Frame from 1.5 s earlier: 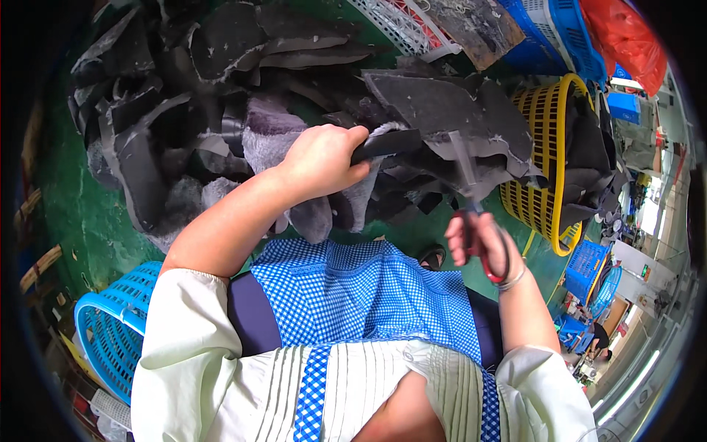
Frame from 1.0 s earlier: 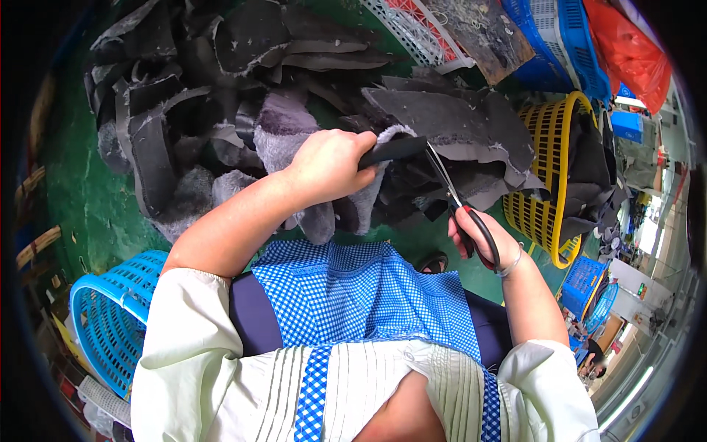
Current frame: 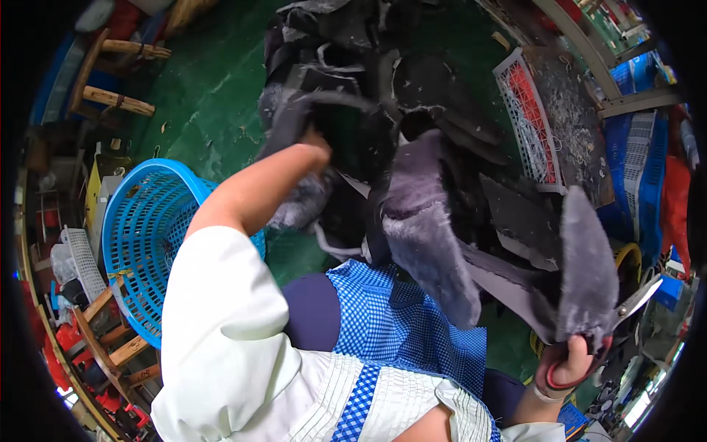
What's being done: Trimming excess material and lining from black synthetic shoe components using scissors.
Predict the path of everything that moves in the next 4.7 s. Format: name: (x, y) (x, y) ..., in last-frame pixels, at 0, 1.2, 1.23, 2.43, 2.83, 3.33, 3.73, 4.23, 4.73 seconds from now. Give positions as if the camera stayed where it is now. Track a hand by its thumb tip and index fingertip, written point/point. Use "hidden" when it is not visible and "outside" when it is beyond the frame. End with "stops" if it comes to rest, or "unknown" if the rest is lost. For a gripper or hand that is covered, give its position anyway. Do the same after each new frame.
scissors with red and black handles: (608, 326) (620, 315) (620, 313) (586, 318) (530, 316) (556, 308) (625, 285) (592, 319) (539, 304)
black fur-lined shoe piece: (580, 271) (617, 275) (618, 272) (569, 264) (603, 293) (603, 293) hidden hidden hidden
black fur-lined shoe piece: hidden (553, 253) (555, 256) (520, 240) (514, 238) (550, 235) (604, 230) (558, 245) (567, 264)
left hand: (316, 182)/(323, 157) (239, 119)/(256, 108) (181, 102)/(190, 92) (474, 241)/(495, 228) (468, 239)/(488, 225) (491, 240)/(508, 222) (534, 297)/(577, 267) (482, 258)/(484, 243) (470, 266)/(478, 256)
right hand: (572, 340)/(594, 308) (601, 302)/(611, 281) (604, 300)/(614, 278) (578, 306)/(573, 314) (532, 318)/(515, 335) (560, 317)/(525, 305) (618, 269)/(619, 262) (588, 306)/(577, 312) (534, 301)/(522, 327)

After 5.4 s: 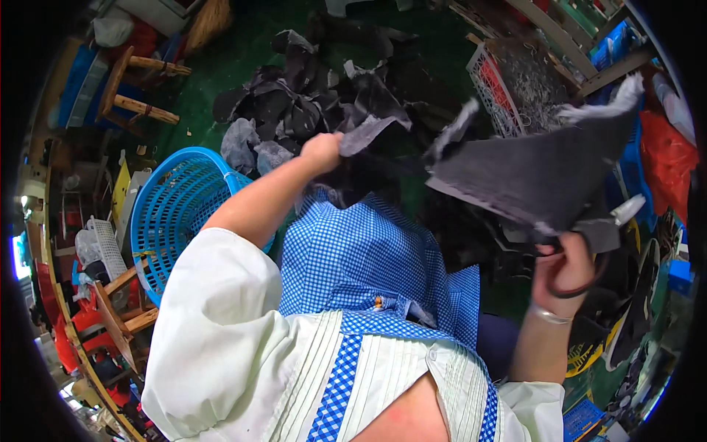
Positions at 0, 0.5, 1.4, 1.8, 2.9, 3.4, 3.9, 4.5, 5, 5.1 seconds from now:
scissors with red and black handles: (591, 243) (638, 288) (566, 276) (510, 248) (627, 197) (665, 171) (612, 256) (513, 266) (514, 257) (523, 256)
black fur-lined shoe piece: (541, 171) (620, 223) (555, 211) (555, 211) (555, 211) (555, 211) hidden hidden hidden hidden
black fur-lined shoe piece: hidden hidden (491, 189) (488, 194) (604, 153) (618, 112) (583, 217) (550, 224) stops
black fur-lined shoe piece: hidden hidden hidden hidden (380, 150) (422, 145) (460, 238) (459, 241) (446, 250) (428, 250)
left hand: (336, 152)/(337, 136) (217, 36)/(201, 37) (466, 216)/(462, 203) (461, 223)/(458, 213) (361, 116)/(350, 101) (375, 106)/(403, 45) (490, 211)/(504, 186) (470, 219)/(471, 211) (463, 232)/(468, 223) (452, 230)/(462, 220)
right hand: (568, 232)/(581, 210) (639, 271)/(648, 265) (567, 269)/(548, 279) (509, 244)/(499, 272) (614, 167)/(625, 153) (646, 121)/(647, 105) (605, 234)/(609, 233) (512, 267)/(506, 293) (509, 253)/(508, 279) (514, 255)/(512, 279)

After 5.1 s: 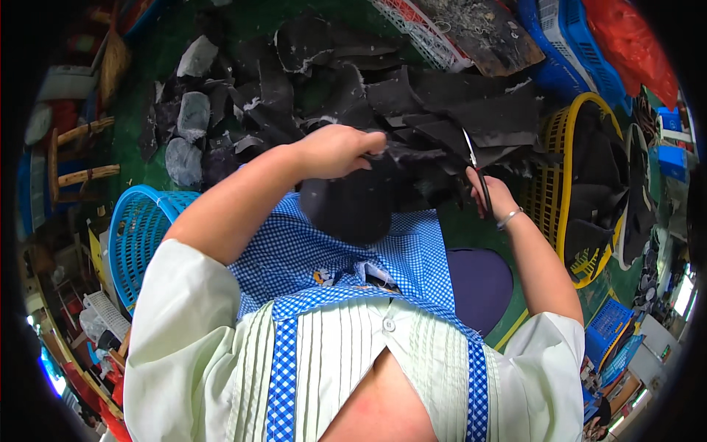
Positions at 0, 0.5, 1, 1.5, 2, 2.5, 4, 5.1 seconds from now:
scissors with red and black handles: (476, 169) (410, 99) (435, 119) (455, 92) (422, 86) (397, 141) (521, 46) outside
black fur-lined shoe piece: (348, 199) (360, 181) (398, 176) (362, 199) (340, 19) hidden (472, 88) (423, 67)
black fur-lined shoe piece: hidden hidden hidden hidden hidden hidden (337, 82) (316, 82)
left hand: (368, 167)/(375, 153) (336, 138)/(339, 108) (330, 120)/(373, 116) (377, 167)/(389, 141) outside (195, 55)/(192, 54) (313, 98)/(305, 93) (303, 86)/(296, 82)
right hand: (464, 171)/(472, 199) (388, 141)/(406, 119) (415, 180)/(414, 136) (428, 108)/(436, 114) (400, 101)/(407, 97) (376, 165)/(389, 159) (493, 69)/(513, 66) outside

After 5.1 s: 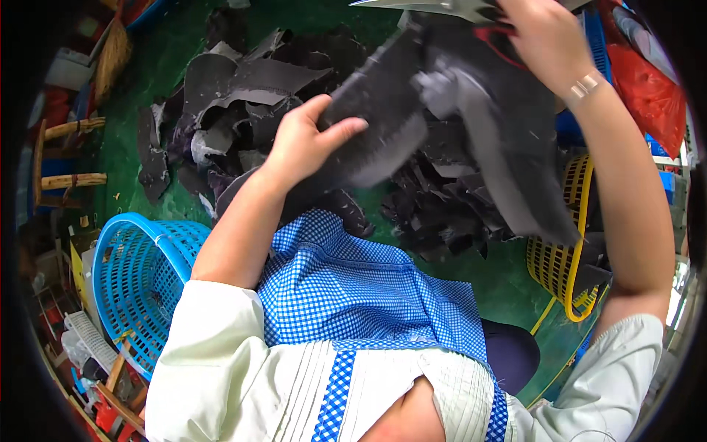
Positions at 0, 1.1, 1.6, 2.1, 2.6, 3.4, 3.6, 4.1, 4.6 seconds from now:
scissors with red and black handles: (475, 17) (475, 210) (465, 165) (451, 118) (389, 155) (500, 62) (494, 70) (423, 114) (387, 136)
black fur-lined shoe piece: (508, 133) (520, 215) (520, 215) hidden hidden hidden hidden hidden hidden
black fur-lined shoe piece: (370, 122) (370, 69) (401, 123) (419, 79) (396, 87) hidden hidden hidden hidden
black fur-lined shoe piece: hidden hidden hidden (340, 141) (332, 142) (424, 59) (356, 94) (372, 84) (372, 84)
left hand: (365, 127)/(349, 118) (350, 21)/outside (367, 154)/(363, 123) (329, 124)/(320, 126) (318, 139)/(315, 136) (325, 179)/(344, 131) (319, 127)/(330, 100) (345, 144)/(340, 122) (331, 154)/(330, 137)
right hand: (514, 22)/outside (463, 223)/(481, 211) (402, 131)/(390, 125) (442, 99)/(445, 108) (381, 157)/(395, 183) (456, 52)/(466, 38) (454, 52)/(463, 39) (418, 112)/(424, 137) (376, 145)/(408, 167)

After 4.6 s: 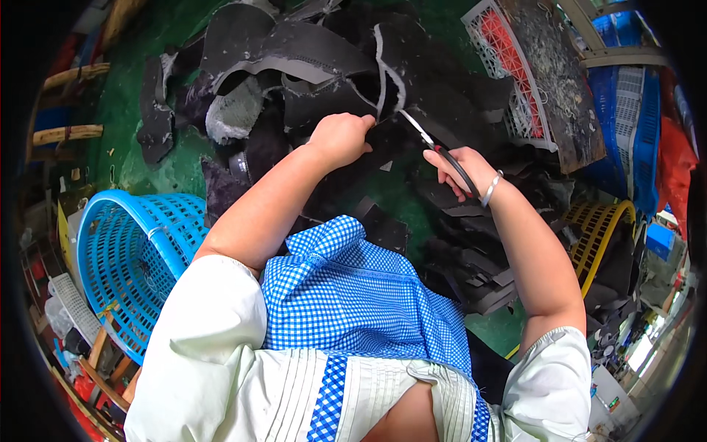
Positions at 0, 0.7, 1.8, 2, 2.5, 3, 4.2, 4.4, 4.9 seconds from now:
scissors with red and black handles: (435, 148) (465, 158) (433, 155) (431, 148) (497, 134) (501, 230) (534, 163) (490, 78) (593, 82)
black fur-lined shoe piece: (359, 155) (439, 116) (460, 116) (460, 116) (460, 116) (460, 116) hidden hidden hidden
black fur-lined shoe piece: hidden hidden (368, 166) (369, 166) (435, 116) (442, 213) (376, 139) (183, 88) (488, 21)
black fur-lined shoe piece: hidden hidden hidden hidden hidden (276, 182) (123, 202) hidden (333, 167)
left hand: (366, 151)/(368, 130) (420, 182)/(427, 145) (398, 158)/(379, 131) (404, 153)/(380, 129) (424, 190)/(436, 142) (283, 102)/(276, 64) unknown
right hand: (423, 157)/(448, 186) (429, 157)/(425, 151) (432, 157)/(435, 192) (426, 141)/(411, 180) (437, 134)/(443, 106) (471, 234)/(456, 193) (479, 203)/(477, 149) (406, 151)/(383, 63) (559, 76)/(567, 82)

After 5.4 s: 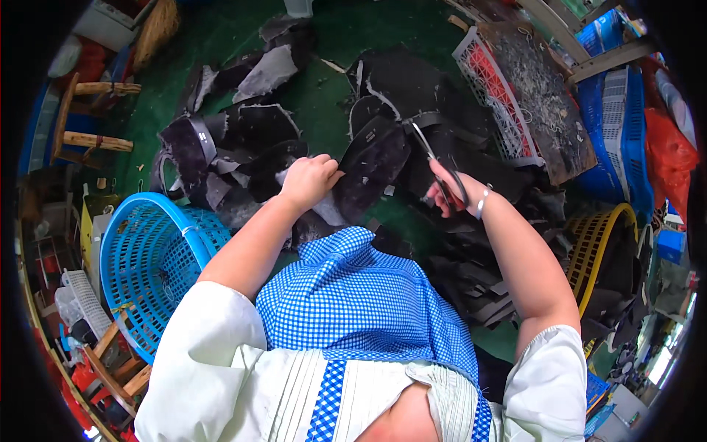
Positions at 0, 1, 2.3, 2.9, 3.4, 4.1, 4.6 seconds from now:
scissors with red and black handles: (434, 161) (475, 134) (453, 127) (525, 148) (503, 178) (448, 191) (389, 231)
black fur-lined shoe piece: (365, 171) (440, 90) (372, 80) hidden hidden hidden hidden
black fur-lined shoe piece: hidden hidden (418, 112) (445, 115) (400, 125) stops
black fur-lined shoe piece: hidden hidden (258, 162) (352, 182) (398, 191) (400, 192) (368, 223)
left hand: (340, 174)/(327, 175) (344, 188)/(336, 151) (372, 155)/(341, 93) (314, 187)/(305, 167) (377, 198)/(368, 189) (379, 213)/(363, 200) (350, 142)/(316, 126)
right hand: (433, 159)/(435, 198) (444, 107)/(450, 101) (413, 139)/(419, 120) (503, 135)/(511, 128) (492, 166)/(484, 186) (418, 204)/(437, 207) (370, 252)/(387, 238)

